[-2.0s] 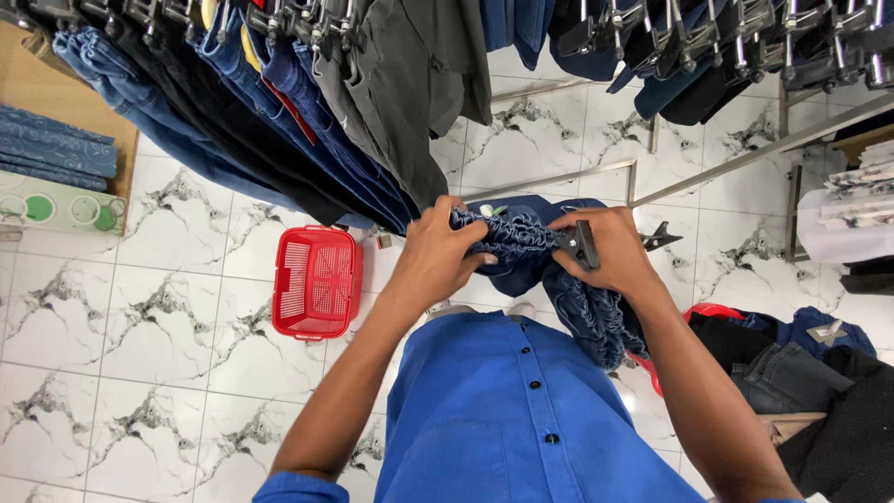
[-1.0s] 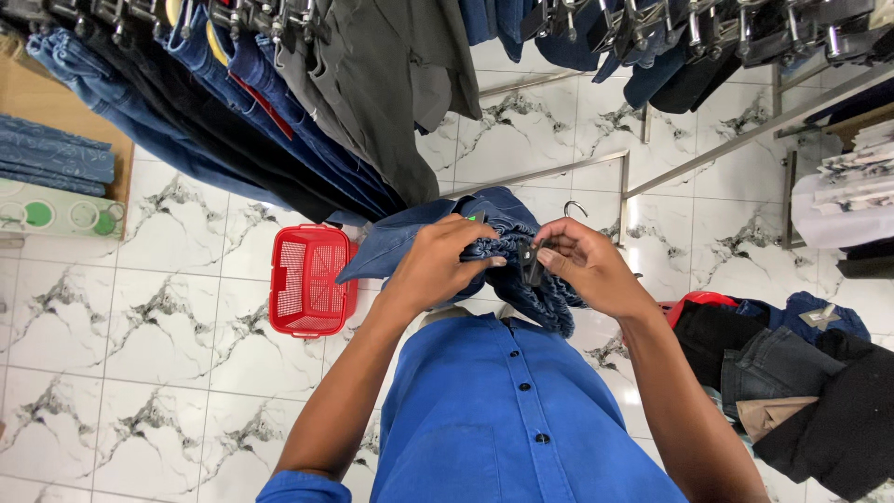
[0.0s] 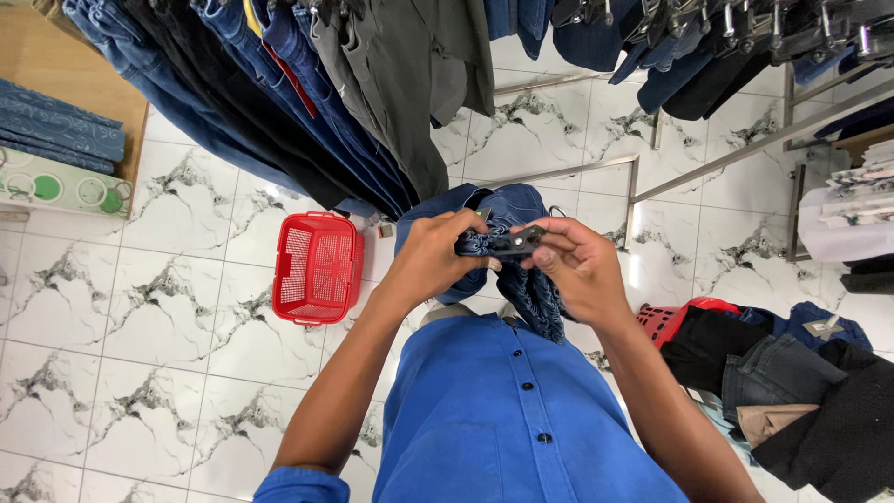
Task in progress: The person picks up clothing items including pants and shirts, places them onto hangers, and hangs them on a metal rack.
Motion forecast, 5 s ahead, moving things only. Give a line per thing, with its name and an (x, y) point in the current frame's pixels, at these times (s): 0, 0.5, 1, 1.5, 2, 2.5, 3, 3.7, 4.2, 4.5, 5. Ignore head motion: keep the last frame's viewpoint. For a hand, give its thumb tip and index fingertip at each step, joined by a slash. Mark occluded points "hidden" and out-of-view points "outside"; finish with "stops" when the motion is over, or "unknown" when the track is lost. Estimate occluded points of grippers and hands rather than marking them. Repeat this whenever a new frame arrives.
blue elastic-waist jeans: (503, 231) (499, 260) (491, 259) (496, 253) (500, 247) (502, 241) (503, 244) (507, 241) (473, 244) (511, 243) (541, 297)
black and metal clip hanger: (545, 249) (560, 248) (545, 247) (556, 235) (576, 232) (565, 235) (577, 240) (577, 207) (559, 217) (568, 203) (532, 262)
left hand: (494, 266)/(486, 233) (498, 268)/(485, 237) (505, 254)/(490, 232) (512, 241)/(498, 218) (508, 237)/(500, 209) (510, 217)/(471, 187) (513, 234)/(486, 184) (518, 219)/(500, 206) (536, 277)/(533, 266) (506, 296)/(502, 287) (563, 275)/(586, 238)
right hand: (531, 249)/(526, 225) (515, 239)/(519, 222) (503, 245)/(506, 217) (493, 258)/(512, 187) (502, 248)/(506, 179) (525, 229)/(531, 229) (530, 235)/(529, 229) (532, 230)/(530, 186) (531, 252)/(523, 225) (551, 288)/(534, 247) (580, 350)/(552, 341)

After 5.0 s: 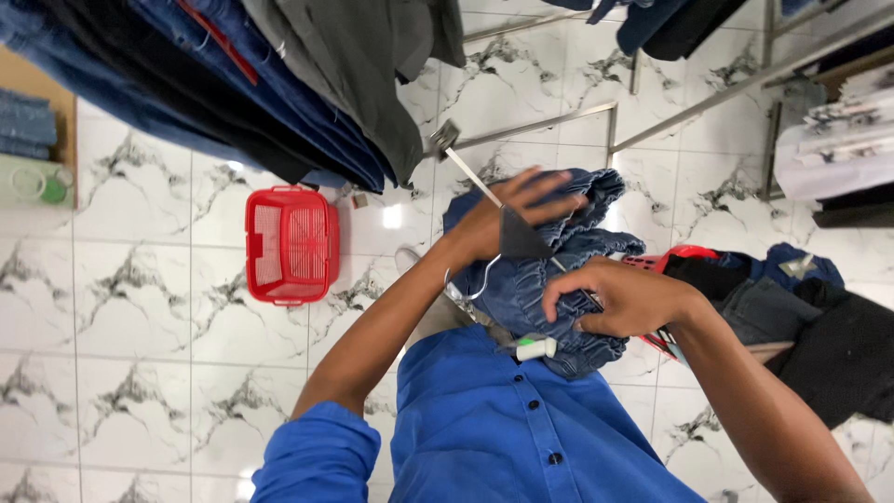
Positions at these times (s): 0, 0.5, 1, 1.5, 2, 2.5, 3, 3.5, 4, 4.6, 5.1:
blue elastic-waist jeans: (531, 272) (510, 319) (492, 298) (485, 291) (479, 282) (452, 253) (451, 259) (450, 258) (428, 276) (432, 250) (446, 241)
black and metal clip hanger: (520, 238) (483, 296) (507, 262) (529, 258) (505, 263) (493, 258) (503, 252) (502, 253) (505, 255) (529, 268) (513, 259)
left hand: (552, 245)/(575, 204) (521, 304)/(570, 290) (426, 234)/(471, 220) (380, 256)/(382, 239) (426, 237)/(437, 224) (420, 230)/(422, 219) (409, 250)/(425, 235) (415, 254)/(441, 233) (420, 267)/(439, 208) (429, 265)/(449, 242) (439, 290)/(440, 256)
right hand: (576, 328)/(546, 321) (553, 375)/(520, 383) (570, 350)/(539, 344) (590, 350)/(548, 249) (566, 333)/(519, 244) (495, 302)/(486, 227) (496, 244)/(507, 292) (462, 286)/(489, 256) (425, 244)/(423, 215) (449, 268)/(454, 255) (465, 278)/(452, 252)

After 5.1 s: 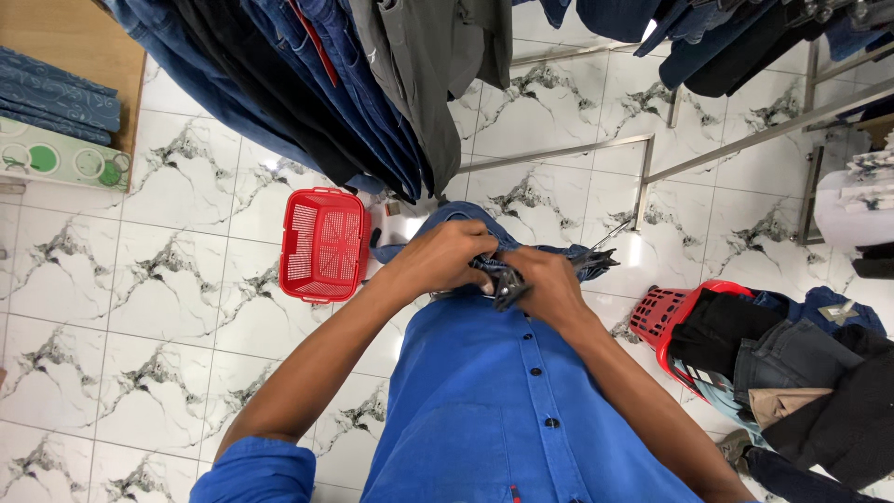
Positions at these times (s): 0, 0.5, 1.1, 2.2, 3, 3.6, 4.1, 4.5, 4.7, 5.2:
blue elastic-waist jeans: (496, 245) (483, 251) (471, 261) (451, 264) (488, 258) (493, 242) (568, 237) (560, 210) (523, 164) (448, 25)
black and metal clip hanger: (559, 268) (561, 270) (557, 264) (517, 260) (531, 222) (530, 212) (610, 163) (570, 85) (544, 34) outside
left hand: (486, 291)/(490, 258) (438, 279)/(474, 260) (448, 283)/(443, 262) (437, 258)/(437, 258) (449, 239)/(450, 234) (421, 179)/(423, 173) (519, 152)/(497, 98) (532, 155)/(533, 118) (517, 112)/(512, 71) outside
right hand: (509, 283)/(500, 256) (499, 288)/(488, 268) (510, 277)/(509, 252) (460, 260)/(466, 237) (531, 246)/(552, 186) (532, 221)/(508, 202) (594, 180)/(583, 140) (572, 95)/(578, 56) (548, 42)/(559, 4) outside

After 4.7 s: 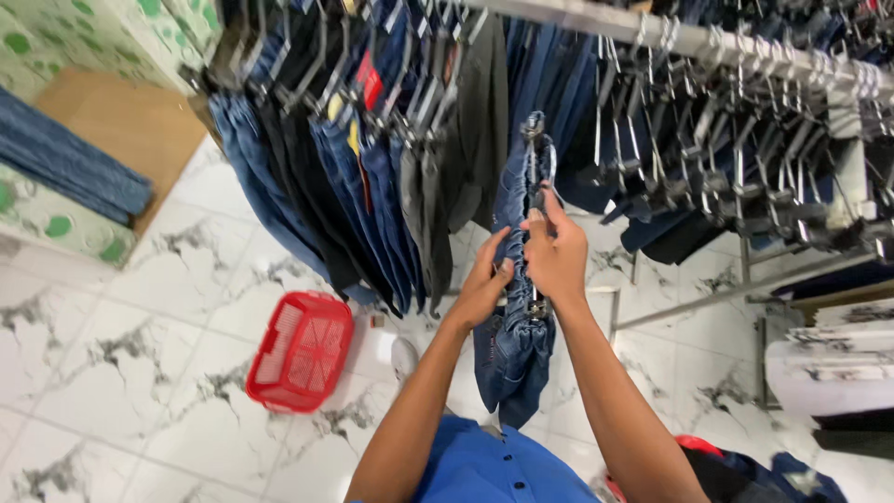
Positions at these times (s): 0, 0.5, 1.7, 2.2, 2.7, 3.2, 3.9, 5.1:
blue elastic-waist jeans: (514, 293) (480, 206) (472, 167) (470, 189) (455, 253) stops
black and metal clip hanger: (535, 207) (513, 78) (458, 131) (458, 131) (458, 131) (458, 131) (458, 131) hidden
left hand: (512, 255)/(509, 226) (457, 152)/(451, 125) (450, 235)/(439, 228) (433, 278)/(421, 279) (430, 349)/(427, 360) (353, 475)/(346, 480) (437, 452)/(428, 447) outside
right hand: (537, 212)/(546, 189) (510, 84)/(526, 60) (482, 134)/(485, 117) (477, 232)/(479, 237) (490, 359)/(492, 365) (542, 462)/(537, 462) outside outside

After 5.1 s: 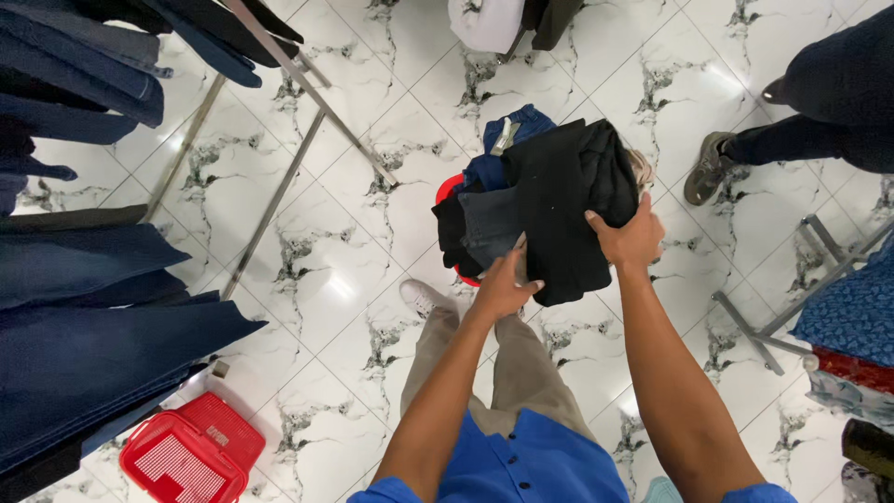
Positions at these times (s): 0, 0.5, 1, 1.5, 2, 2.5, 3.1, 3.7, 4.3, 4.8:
black pants: (573, 203) (579, 194) (491, 240) (386, 359) (294, 425) (331, 420) (308, 398) (340, 395) (332, 365) (306, 383)
beige pants: (638, 170) (631, 177) (601, 201) (570, 228) stops
left hand: (543, 283)/(523, 249) (615, 252)/(564, 190) (513, 301)/(496, 277) (363, 431)/(352, 405) outside outside outside outside/(270, 466) (250, 477)/(253, 460) (205, 486)/(194, 467)
right hand: (590, 212)/(652, 193) (603, 202)/(614, 182) (542, 270)/(524, 213) (367, 461)/(354, 380) outside/(233, 441) (278, 446)/(265, 441) (297, 466)/(285, 441) (280, 456)/(297, 452) (341, 378)/(343, 377) (288, 441)/(308, 427)

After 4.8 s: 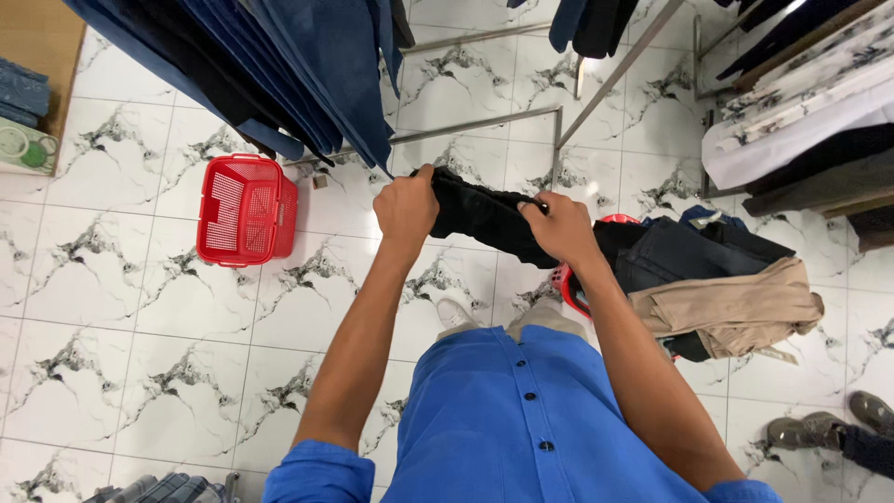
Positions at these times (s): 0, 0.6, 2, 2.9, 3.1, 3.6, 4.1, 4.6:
black pants: (482, 217) (437, 145) outside outside outside outside outside (322, 4)
left hand: (420, 190)/(428, 174) (440, 124)/(401, 77) outside outside outside outside outside outside
right hand: (527, 209)/(532, 219) (445, 193)/(467, 190) outside outside outside outside outside (429, 5)/outside

